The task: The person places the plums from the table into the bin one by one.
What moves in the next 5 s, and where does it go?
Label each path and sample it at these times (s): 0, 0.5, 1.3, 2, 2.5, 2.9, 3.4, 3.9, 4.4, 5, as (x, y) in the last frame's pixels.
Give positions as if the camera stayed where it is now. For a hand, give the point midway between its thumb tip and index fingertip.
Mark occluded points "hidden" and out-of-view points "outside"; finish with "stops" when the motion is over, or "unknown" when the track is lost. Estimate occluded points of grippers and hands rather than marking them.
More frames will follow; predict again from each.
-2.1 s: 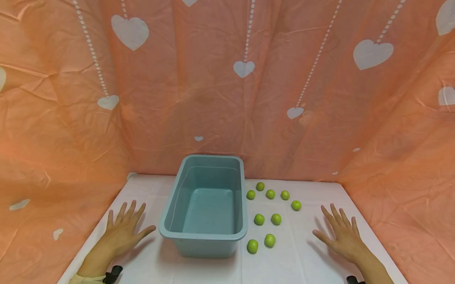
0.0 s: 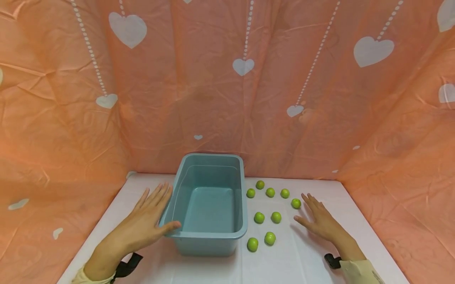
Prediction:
green plum: (296, 204) (296, 204) (296, 204) (296, 203) (294, 203) (291, 200) (281, 192) (273, 187) (265, 181) (253, 174)
right hand: (296, 206) (296, 205) (294, 205) (294, 205) (292, 205) (289, 202) (278, 194) (271, 189) (262, 183) (250, 177)

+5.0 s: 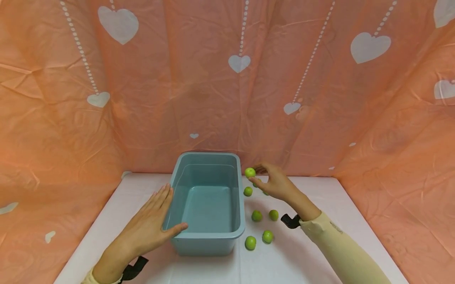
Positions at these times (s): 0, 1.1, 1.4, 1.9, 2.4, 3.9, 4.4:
green plum: (250, 173) (221, 181) (216, 183) (209, 187) (206, 188) (204, 200) (203, 209)
right hand: (247, 175) (219, 183) (214, 186) (207, 189) (203, 191) (202, 202) (202, 210)

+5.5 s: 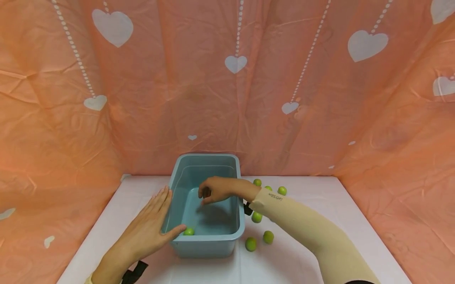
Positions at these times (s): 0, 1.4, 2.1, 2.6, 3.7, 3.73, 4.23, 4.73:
right hand: (198, 202) (234, 184) (255, 193) (264, 200) (272, 217) stops

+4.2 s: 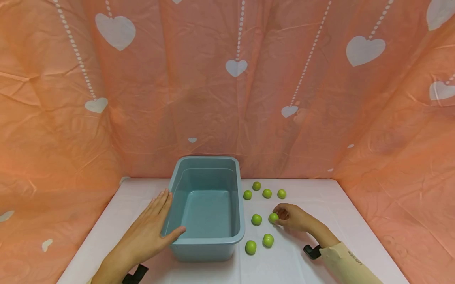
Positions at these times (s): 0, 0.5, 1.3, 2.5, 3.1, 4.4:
green plum: (274, 219) (273, 216) (264, 203) (255, 182) (243, 178) (216, 185)
right hand: (272, 220) (270, 218) (262, 205) (253, 185) (241, 180) (214, 188)

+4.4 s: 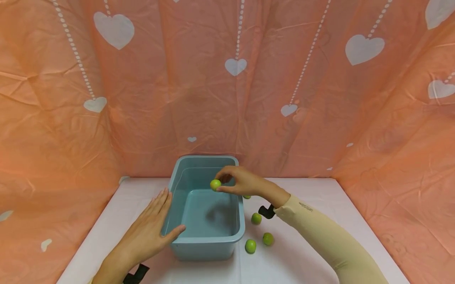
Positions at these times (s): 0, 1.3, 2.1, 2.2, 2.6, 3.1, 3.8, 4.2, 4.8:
green plum: (215, 185) (200, 198) (200, 205) (200, 205) (202, 209) (203, 209) (205, 218) stops
right hand: (214, 187) (198, 200) (197, 207) (198, 208) (200, 211) (201, 212) (196, 204) (198, 196) (209, 186)

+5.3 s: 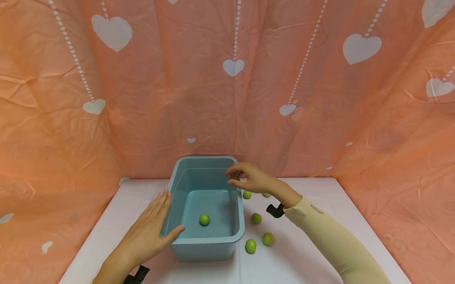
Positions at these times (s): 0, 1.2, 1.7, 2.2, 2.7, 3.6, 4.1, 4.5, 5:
green plum: (281, 192) (281, 192) (281, 192) (281, 192) (281, 192) (281, 192) (281, 192) (279, 189) (273, 185)
right hand: (224, 181) (262, 182) (271, 184) (278, 188) (279, 194) (280, 194) (280, 194) (278, 191) (272, 187)

